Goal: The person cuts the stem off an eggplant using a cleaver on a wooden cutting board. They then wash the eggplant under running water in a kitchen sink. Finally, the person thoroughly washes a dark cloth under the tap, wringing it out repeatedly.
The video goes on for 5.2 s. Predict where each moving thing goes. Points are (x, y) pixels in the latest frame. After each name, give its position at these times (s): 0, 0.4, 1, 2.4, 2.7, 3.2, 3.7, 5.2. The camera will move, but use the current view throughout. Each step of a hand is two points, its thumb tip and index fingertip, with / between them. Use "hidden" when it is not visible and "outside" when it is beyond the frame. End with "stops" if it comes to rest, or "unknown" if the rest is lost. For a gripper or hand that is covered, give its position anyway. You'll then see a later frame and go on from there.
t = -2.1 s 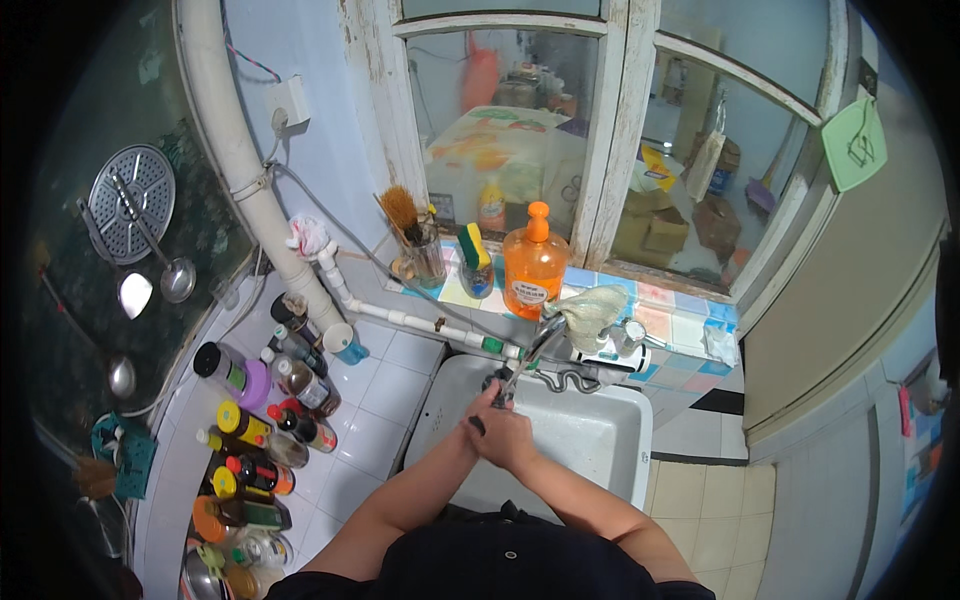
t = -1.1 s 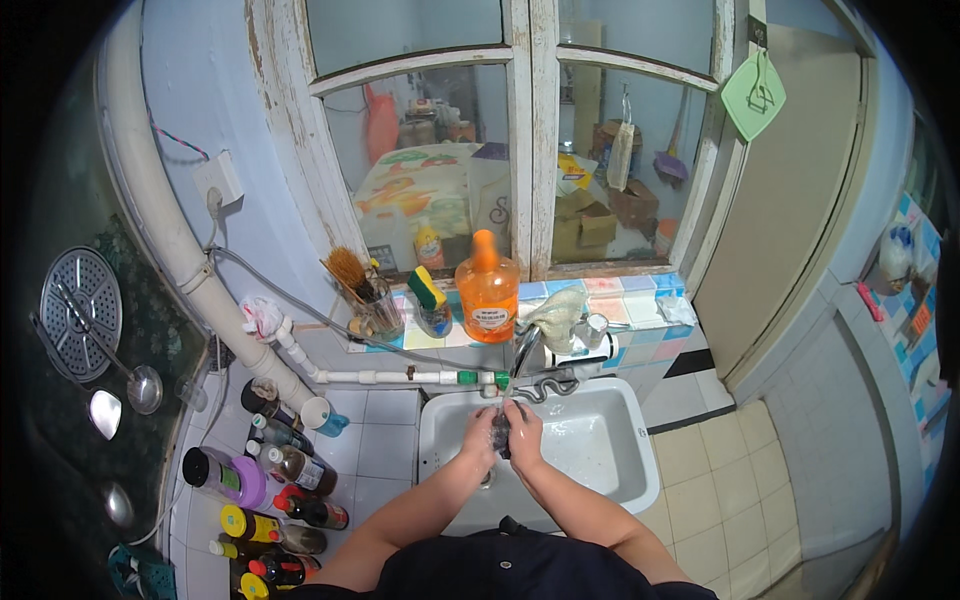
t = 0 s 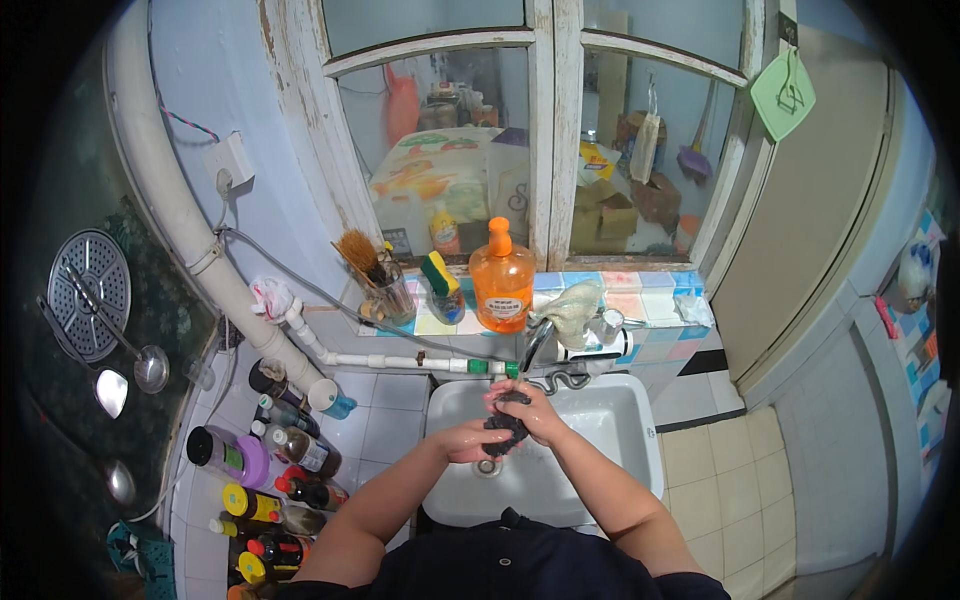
left hand: (506, 430)/(521, 430) (520, 447)/(507, 422) (501, 422)/(507, 427) (507, 414)/(520, 431) (528, 440)/(526, 440) (522, 428)/(498, 415) (480, 403)/(490, 400) (476, 382)/(494, 385)
right hand: (502, 401)/(496, 391) (510, 397)/(507, 398) (510, 410)/(500, 391) (534, 396)/(520, 388) (512, 394)/(507, 397) (499, 379)/(504, 387) (534, 388)/(525, 389) (516, 410)/(515, 404)

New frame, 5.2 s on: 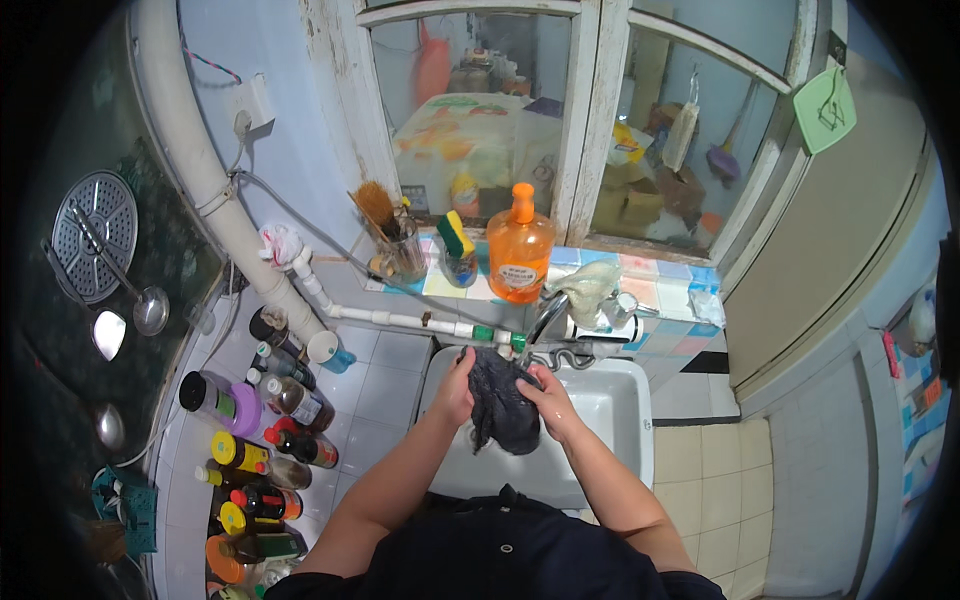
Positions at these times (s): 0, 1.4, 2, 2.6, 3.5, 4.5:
dark cloth: (502, 402) (520, 408) (522, 387) (510, 429) (507, 385) (507, 385)
left hand: (480, 349)/(497, 354) (476, 343)/(490, 354) (480, 358)/(491, 351) (493, 360)/(508, 369) (491, 359)/(497, 359) (473, 379)/(515, 401)
right hand: (517, 383)/(516, 376) (534, 391)/(540, 396) (568, 339)/(564, 343) (493, 375)/(506, 380) (527, 374)/(529, 373) (486, 384)/(495, 381)

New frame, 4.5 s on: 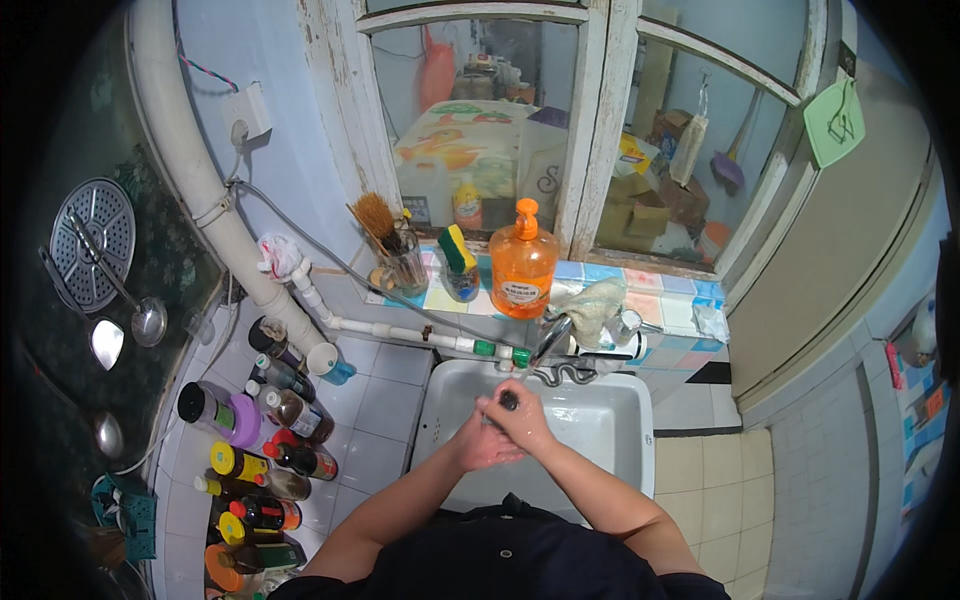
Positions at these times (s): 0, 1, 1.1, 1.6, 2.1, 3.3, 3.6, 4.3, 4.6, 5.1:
dark cloth: (509, 402) (511, 410) (513, 407) (492, 423) (512, 426) (509, 423) (526, 403) (514, 409) stops
left hand: (475, 395)/(517, 417) (488, 383)/(511, 391) (489, 384)/(514, 394) (488, 388)/(512, 390) (500, 393)/(520, 398) (509, 380)/(525, 389) (518, 415)/(515, 406) (491, 377)/(515, 389) (506, 366)/(516, 373) (525, 396)/(520, 395)
right hand: (487, 403)/(497, 399) (540, 385)/(522, 394) (540, 380)/(526, 387) (476, 439)/(464, 424) (543, 394)/(538, 391) (501, 379)/(501, 382) (555, 352)/(554, 362) (523, 388)/(521, 382) (548, 374)/(533, 384) (518, 381)/(497, 388)

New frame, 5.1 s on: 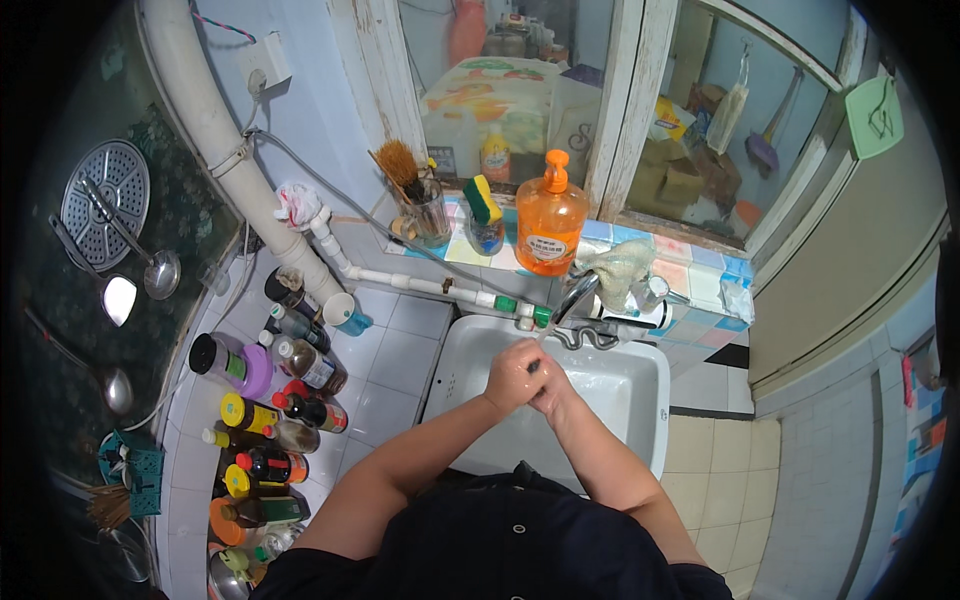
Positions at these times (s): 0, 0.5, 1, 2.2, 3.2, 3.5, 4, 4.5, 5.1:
dark cloth: (533, 369) (532, 373) (540, 364) (533, 360) (524, 380) (540, 359) (532, 360) (526, 357) (518, 386)
left hand: (545, 357)/(540, 355) (534, 358)/(548, 344) (531, 379)/(530, 338) (524, 384)/(527, 360) (537, 388)/(527, 397) (539, 384)/(536, 369) (522, 360)/(528, 343) (524, 367)/(524, 364) (513, 384)/(523, 395)
right hand: (538, 340)/(517, 346) (536, 350)/(534, 342) (537, 336)/(538, 331) (551, 362)/(545, 347) (549, 373)/(532, 351) (557, 360)/(548, 345) (525, 378)/(526, 366) (588, 372)/(595, 346) (673, 307)/(679, 307)

